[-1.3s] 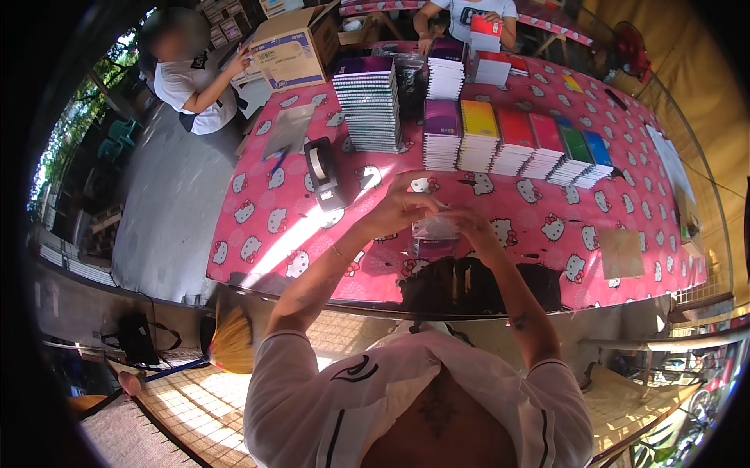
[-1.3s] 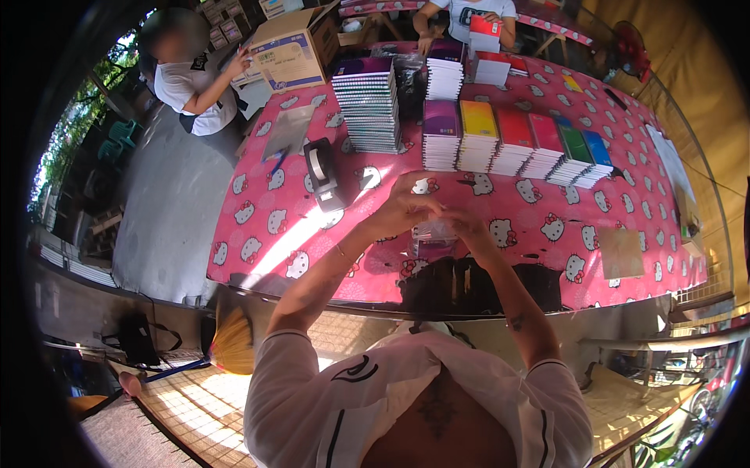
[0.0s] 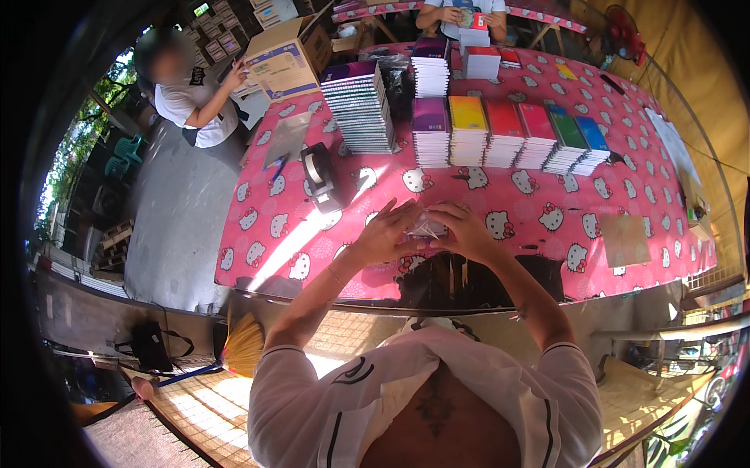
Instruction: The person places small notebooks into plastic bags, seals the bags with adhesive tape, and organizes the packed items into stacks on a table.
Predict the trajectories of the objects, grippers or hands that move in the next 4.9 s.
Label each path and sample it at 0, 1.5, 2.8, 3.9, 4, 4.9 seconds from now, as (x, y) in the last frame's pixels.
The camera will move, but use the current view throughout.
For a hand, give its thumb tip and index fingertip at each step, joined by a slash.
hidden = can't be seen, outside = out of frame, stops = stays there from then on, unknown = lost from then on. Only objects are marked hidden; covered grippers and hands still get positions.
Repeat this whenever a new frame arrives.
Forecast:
left hand: (418, 234)/(422, 213) (420, 245)/(418, 200) (320, 193)/(317, 196) (414, 217)/(421, 218) (421, 199)/(422, 190) (394, 205)/(397, 196)
right hand: (435, 242)/(430, 216) (432, 241)/(432, 221) (435, 220)/(438, 206) (426, 224)/(434, 201) (438, 219)/(444, 202) (452, 205)/(451, 192)

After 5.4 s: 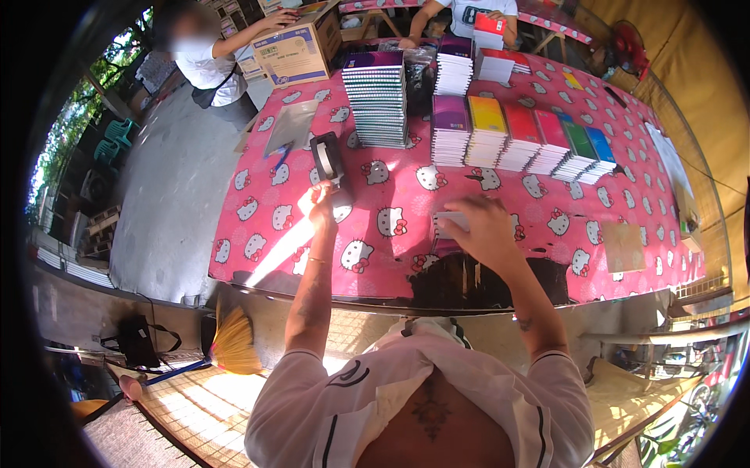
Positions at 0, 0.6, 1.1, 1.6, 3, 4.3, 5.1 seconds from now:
plastic-wrapped purple notebook pack: (450, 230) (449, 229) (455, 228) (465, 232) (448, 230) (447, 231) (227, 240)
left hand: (327, 183)/(326, 181) (405, 214)/(407, 208) (434, 215)/(438, 209) (470, 217)/(472, 177) (334, 183)/(320, 180) (446, 255)/(435, 222) (239, 193)/(215, 200)
right hand: (448, 216)/(453, 204) (435, 233)/(441, 218) (491, 216)/(505, 194) (455, 260)/(452, 234) (457, 225)/(458, 214) (480, 223)/(469, 207) (577, 241)/(585, 236)

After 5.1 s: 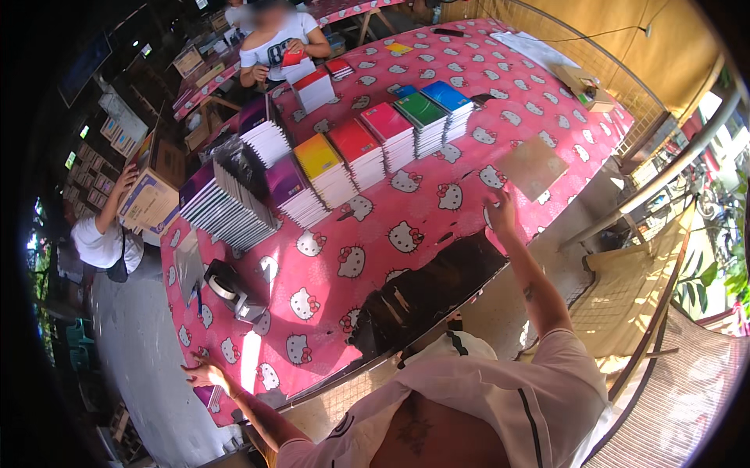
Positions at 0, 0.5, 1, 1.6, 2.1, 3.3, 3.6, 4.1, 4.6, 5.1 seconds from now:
clear plastic wrapping sheets: (532, 167) (508, 166) (400, 379) (271, 359) (297, 331) (349, 308) (332, 309) (331, 306) (326, 305) (308, 310)
left hand: (190, 350)/(178, 366) (460, 200)/(447, 174) (273, 293)/(259, 276) (238, 417)/(248, 388) (282, 333)/(288, 329) (333, 313)/(316, 306) (302, 345)/(301, 343) (293, 352)/(272, 362) (271, 291)/(248, 302) (330, 315)/(303, 294)
right hand: (484, 198)/(489, 187) (535, 165)/(534, 155) (415, 268)/(397, 266) (311, 324)/(306, 328) (340, 296)/(330, 286) (361, 280)/(358, 285) (359, 252)/(364, 252) (314, 247)/(313, 244) (364, 298)/(366, 263) (343, 302)/(341, 263)

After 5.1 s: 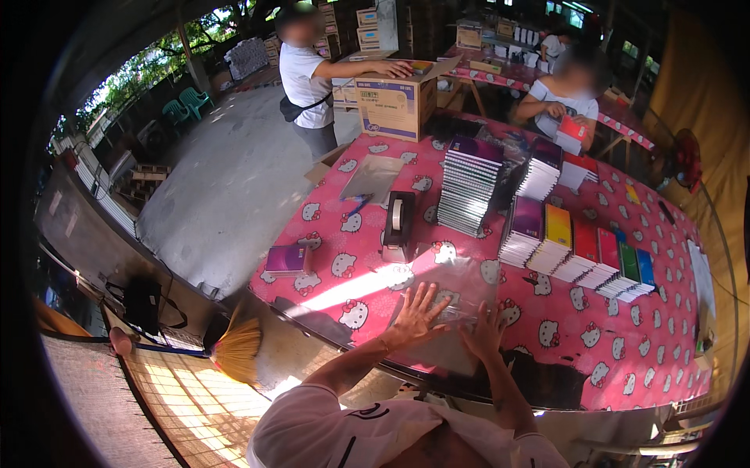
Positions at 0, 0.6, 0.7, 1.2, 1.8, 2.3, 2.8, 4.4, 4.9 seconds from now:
stack of assorted small notebooks: hidden hidden hidden hidden hidden hidden hidden (565, 340) (555, 372)
blue spiral notebook: (645, 267) (645, 267) (649, 269) (597, 346) (586, 352) hidden hidden hidden hidden
green spiral notebook: (628, 261) (628, 261) (628, 261) (635, 317) (647, 349) (647, 349) hidden hidden hidden
pink spiral notebook: (608, 248) (608, 248) (608, 248) (608, 248) (599, 299) hidden hidden hidden hidden
red spiral notebook: (585, 240) (585, 240) (585, 240) (585, 240) (587, 261) (566, 342) hidden hidden hidden
yellow spiral notebook: (558, 226) (558, 226) (558, 226) (558, 226) (558, 226) (552, 224) (585, 344) (552, 361) (558, 399)
green spiral notebook: hidden hidden hidden (637, 263) (637, 263) (625, 259) (586, 351) hidden hidden
left hand: (447, 328)/(447, 295) (564, 316)/(575, 281) (604, 314)/(619, 284) (623, 293)/(622, 285) (578, 281)/(591, 268) (541, 247)/(551, 231) (580, 302)/(590, 287) (561, 333)/(555, 320) (536, 382)/(565, 368)
right hand: (459, 327)/(487, 302) (620, 298)/(638, 280) (635, 298)/(649, 277) (604, 345)/(605, 335) (592, 323)/(596, 310) (614, 286)/(615, 273) (603, 314)/(609, 292) (572, 338)/(571, 333) (567, 364)/(553, 357)

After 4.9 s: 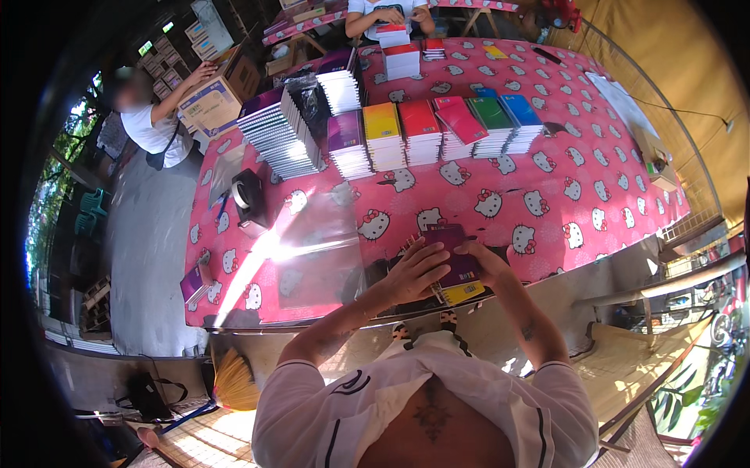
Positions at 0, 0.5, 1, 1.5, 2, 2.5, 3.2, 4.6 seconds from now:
clear plastic wrapping sheets: (316, 248) (316, 248) (316, 248) (316, 248) (316, 248) (316, 248) (318, 264) (320, 246)
stack of assorted small notebooks: (451, 262) (429, 253) (435, 252) (436, 252) (312, 248) (323, 248) stops
left hand: (436, 281)/(447, 256) (433, 274)/(412, 229) (434, 277)/(420, 238) (445, 279)/(430, 236) (299, 236)/(300, 237) (303, 238)/(300, 256) (309, 299)/(307, 292) (320, 208)/(318, 200)
right hand: (459, 249)/(445, 247) (425, 274)/(449, 225) (423, 271)/(442, 235) (425, 270)/(435, 239) (359, 262)/(353, 229) (350, 238)/(349, 239) (357, 285)/(358, 280) (318, 282)/(310, 259)

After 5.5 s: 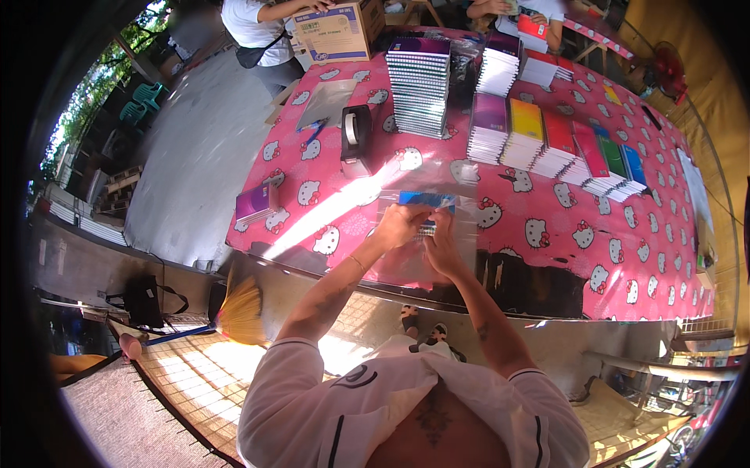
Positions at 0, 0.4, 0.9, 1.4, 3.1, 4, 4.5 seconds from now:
clear plastic wrapping sheets: (427, 232) (422, 230) (416, 220) (425, 221) stops
stack of assorted small notebooks: (427, 211) (430, 210) (427, 212) (427, 212) (431, 202) (431, 202) (440, 201)
left hand: (422, 216)/(428, 209) (427, 232)/(431, 211) (350, 155)/(349, 156) (383, 195)/(385, 196) (359, 173)/(347, 156) (362, 185)/(360, 181) (398, 185)/(404, 176)
right hand: (425, 236)/(430, 209) (441, 235)/(440, 215) (439, 242)/(434, 223) (441, 238)/(439, 228) unknown

